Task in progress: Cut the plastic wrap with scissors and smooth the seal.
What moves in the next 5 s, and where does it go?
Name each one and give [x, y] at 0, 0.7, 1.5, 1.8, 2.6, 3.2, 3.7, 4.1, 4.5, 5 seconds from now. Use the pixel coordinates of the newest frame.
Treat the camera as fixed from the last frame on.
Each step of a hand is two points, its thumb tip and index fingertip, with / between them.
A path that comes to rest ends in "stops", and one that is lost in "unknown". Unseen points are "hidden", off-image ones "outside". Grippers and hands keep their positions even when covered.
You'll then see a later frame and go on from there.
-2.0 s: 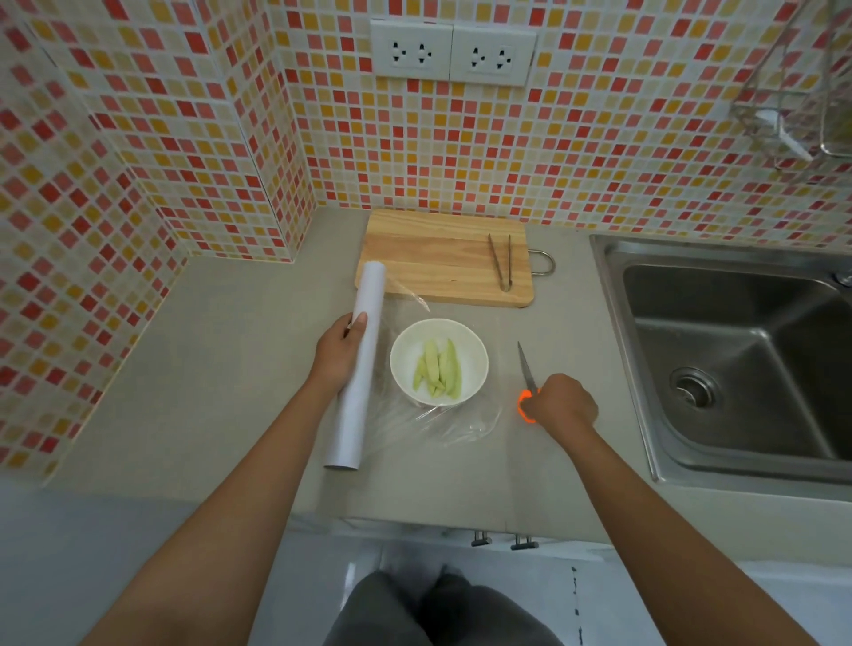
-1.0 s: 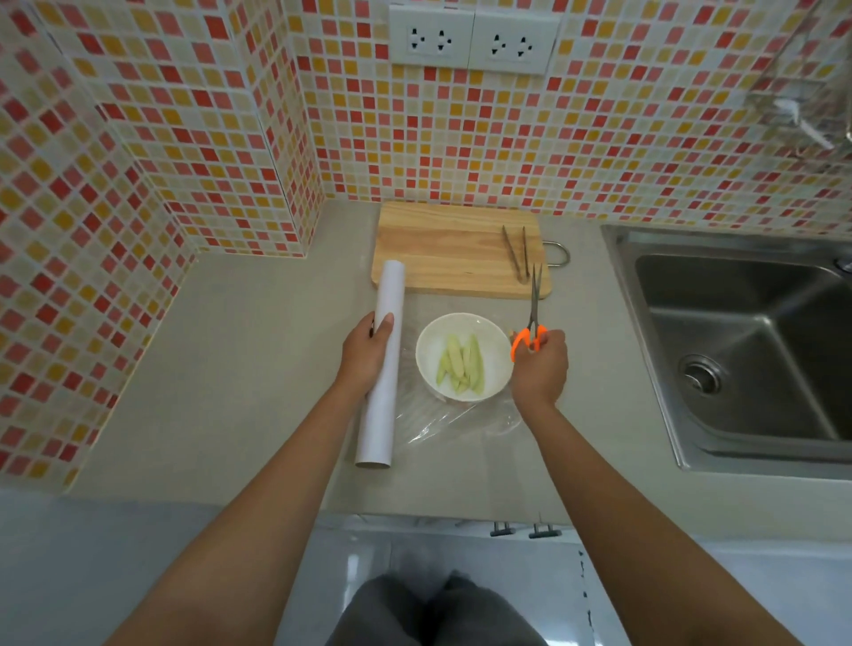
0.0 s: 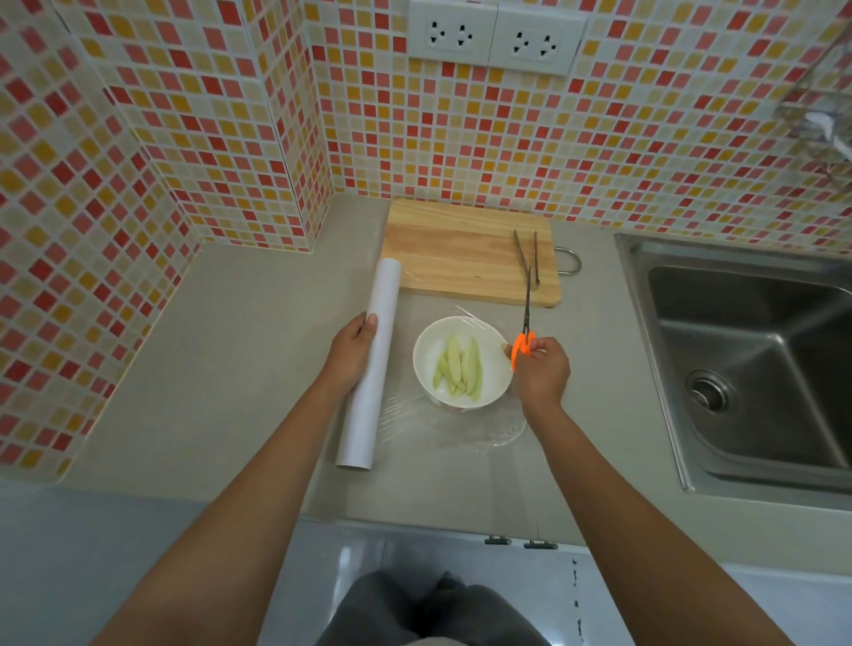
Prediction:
orange-handled scissors: [526, 329] [527, 329] [426, 466] [414, 505] [398, 466] [390, 462] [388, 463] [390, 461] stops
right hand: [513, 344]/[524, 349] [518, 331]/[510, 354] [415, 461]/[418, 504] [405, 498]/[409, 556] [389, 461]/[388, 514] [386, 457]/[378, 505] [382, 460]/[377, 502] [382, 458]/[379, 502] [383, 458]/[386, 495] [385, 453]/[381, 501]

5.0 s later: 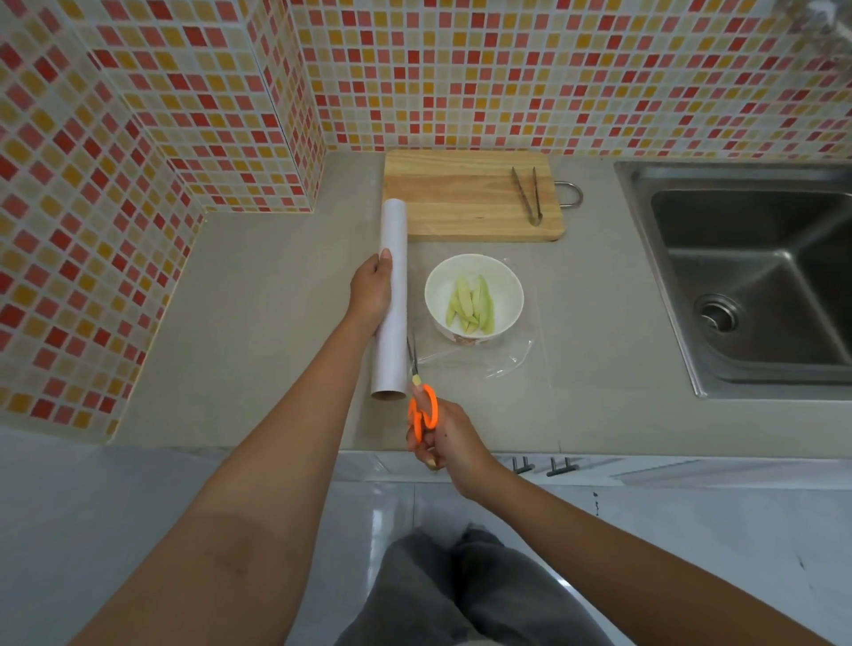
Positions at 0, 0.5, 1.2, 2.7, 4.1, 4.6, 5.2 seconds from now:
orange-handled scissors: [418, 382] [423, 385] [417, 367] [413, 321] [410, 275] [411, 251] [411, 232]
right hand: [410, 378]/[411, 423] [417, 385]/[422, 424] [407, 365]/[418, 411] [408, 317]/[412, 368] [402, 271]/[408, 319] [402, 246]/[411, 292] [400, 225]/[409, 266]

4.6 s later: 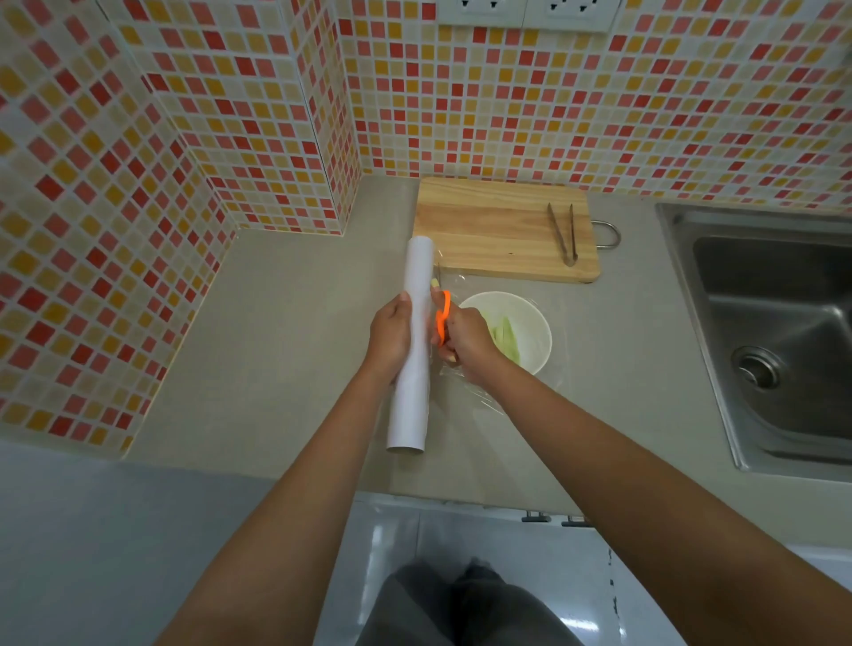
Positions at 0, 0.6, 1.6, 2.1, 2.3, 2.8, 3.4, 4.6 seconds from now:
white roll of plastic wrap: [415, 341] [416, 339] [417, 349] [406, 349] [401, 350] [390, 369] [388, 369] [384, 364]
orange-handled scissors: [441, 292] [442, 270] [452, 255] [519, 230] [587, 266] [606, 366] stops
left hand: [404, 297]/[421, 318] [406, 294]/[424, 315] [410, 301]/[422, 320] [398, 299]/[408, 323] [397, 308]/[405, 323] [401, 337]/[374, 320] [400, 341]/[372, 320] [468, 318]/[469, 325]
right hand: [432, 285]/[438, 334] [432, 263]/[438, 305] [442, 246]/[448, 284] [515, 229]/[502, 258] [578, 273]/[570, 299] [601, 376]/[608, 395] [600, 378]/[618, 385] [568, 313]/[551, 326]

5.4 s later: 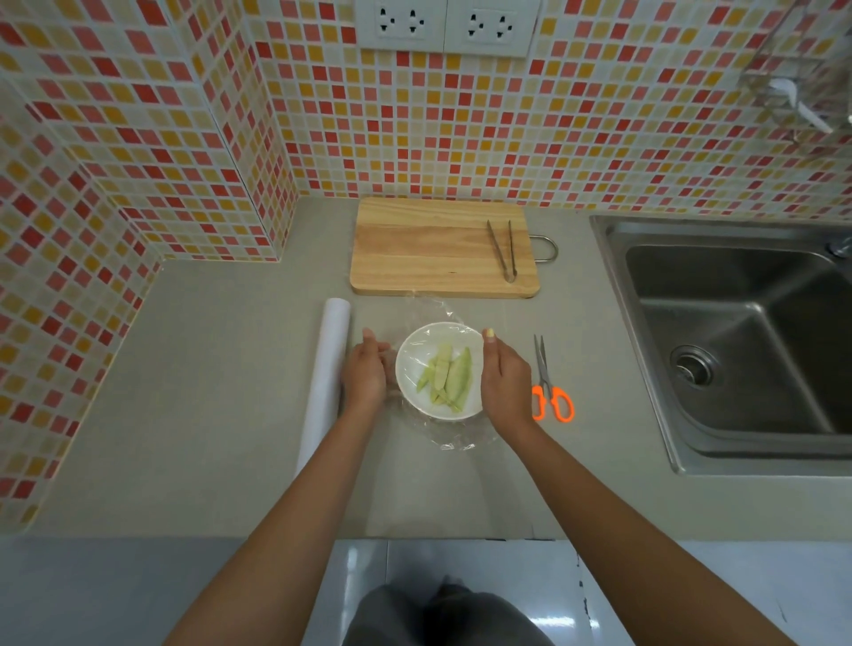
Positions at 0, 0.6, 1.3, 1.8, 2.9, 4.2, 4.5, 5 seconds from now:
clear sheet of plastic wrap: [443, 373] [444, 375] [443, 378] [443, 379] [444, 381] [445, 387] stops
left hand: [366, 334]/[390, 349] [407, 313]/[406, 330] [399, 324]/[407, 336] [411, 332]/[395, 332] [370, 308]/[384, 317] [385, 319]/[427, 318] [395, 321]/[425, 333] [419, 344]/[422, 347]
right hand: [491, 336]/[480, 364] [486, 337]/[475, 336] [488, 342]/[481, 336] [493, 337]/[471, 342] [495, 339]/[483, 330] [495, 314]/[455, 330] [496, 314]/[459, 332] [500, 318]/[463, 336]

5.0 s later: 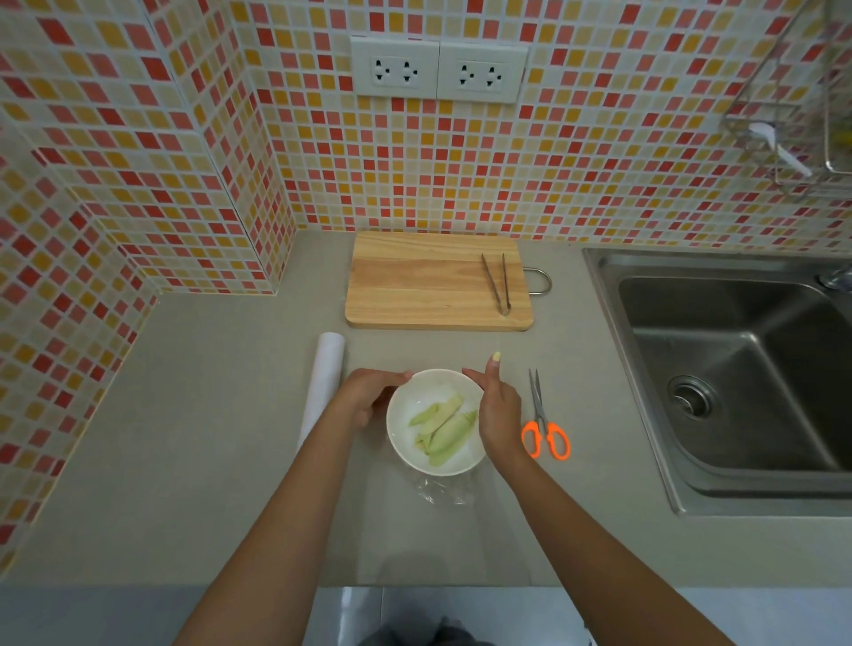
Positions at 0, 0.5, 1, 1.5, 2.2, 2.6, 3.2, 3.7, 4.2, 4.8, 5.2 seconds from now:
left hand: [413, 379]/[415, 383] [406, 386]/[415, 385] [383, 366]/[387, 366] [390, 366]/[396, 344] [396, 378]/[401, 400] [409, 382]/[413, 390] [391, 378]/[392, 388] [396, 386]/[411, 385] [385, 377]/[394, 360] [339, 379]/[352, 360] [375, 374]/[380, 358]
right hand: [493, 355]/[457, 371] [495, 357]/[459, 373] [510, 357]/[475, 367] [499, 372]/[466, 376] [489, 364]/[470, 362] [492, 366]/[469, 368] [499, 368]/[472, 376] [504, 368]/[472, 375] [498, 358]/[469, 360] [498, 359]/[474, 358] [497, 374]/[474, 366]

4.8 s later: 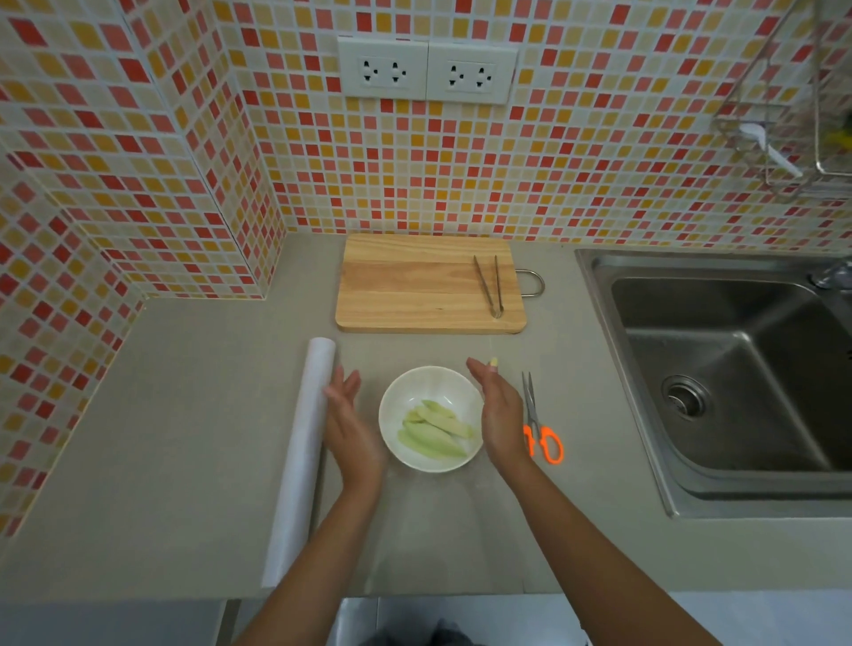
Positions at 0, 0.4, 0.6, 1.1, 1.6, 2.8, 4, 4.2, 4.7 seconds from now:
clear sheet of plastic wrap: [431, 424] [435, 419] [437, 422] [432, 422] [430, 422] [435, 421] [438, 412] [432, 406] [433, 406]
left hand: [328, 387]/[342, 366] [365, 381]/[370, 364] [376, 350]/[380, 335] [367, 371]/[377, 359] [369, 357]/[388, 358] [386, 346]/[411, 366] [375, 366]/[392, 349] [364, 338]/[384, 324] [375, 376]/[392, 374]
right hand: [490, 364]/[467, 362] [489, 379]/[466, 371] [513, 370]/[479, 376] [471, 354]/[443, 365] [481, 361]/[443, 379] [464, 377]/[448, 373] [473, 368]/[454, 366] [482, 368]/[468, 381] [480, 369]/[460, 372]

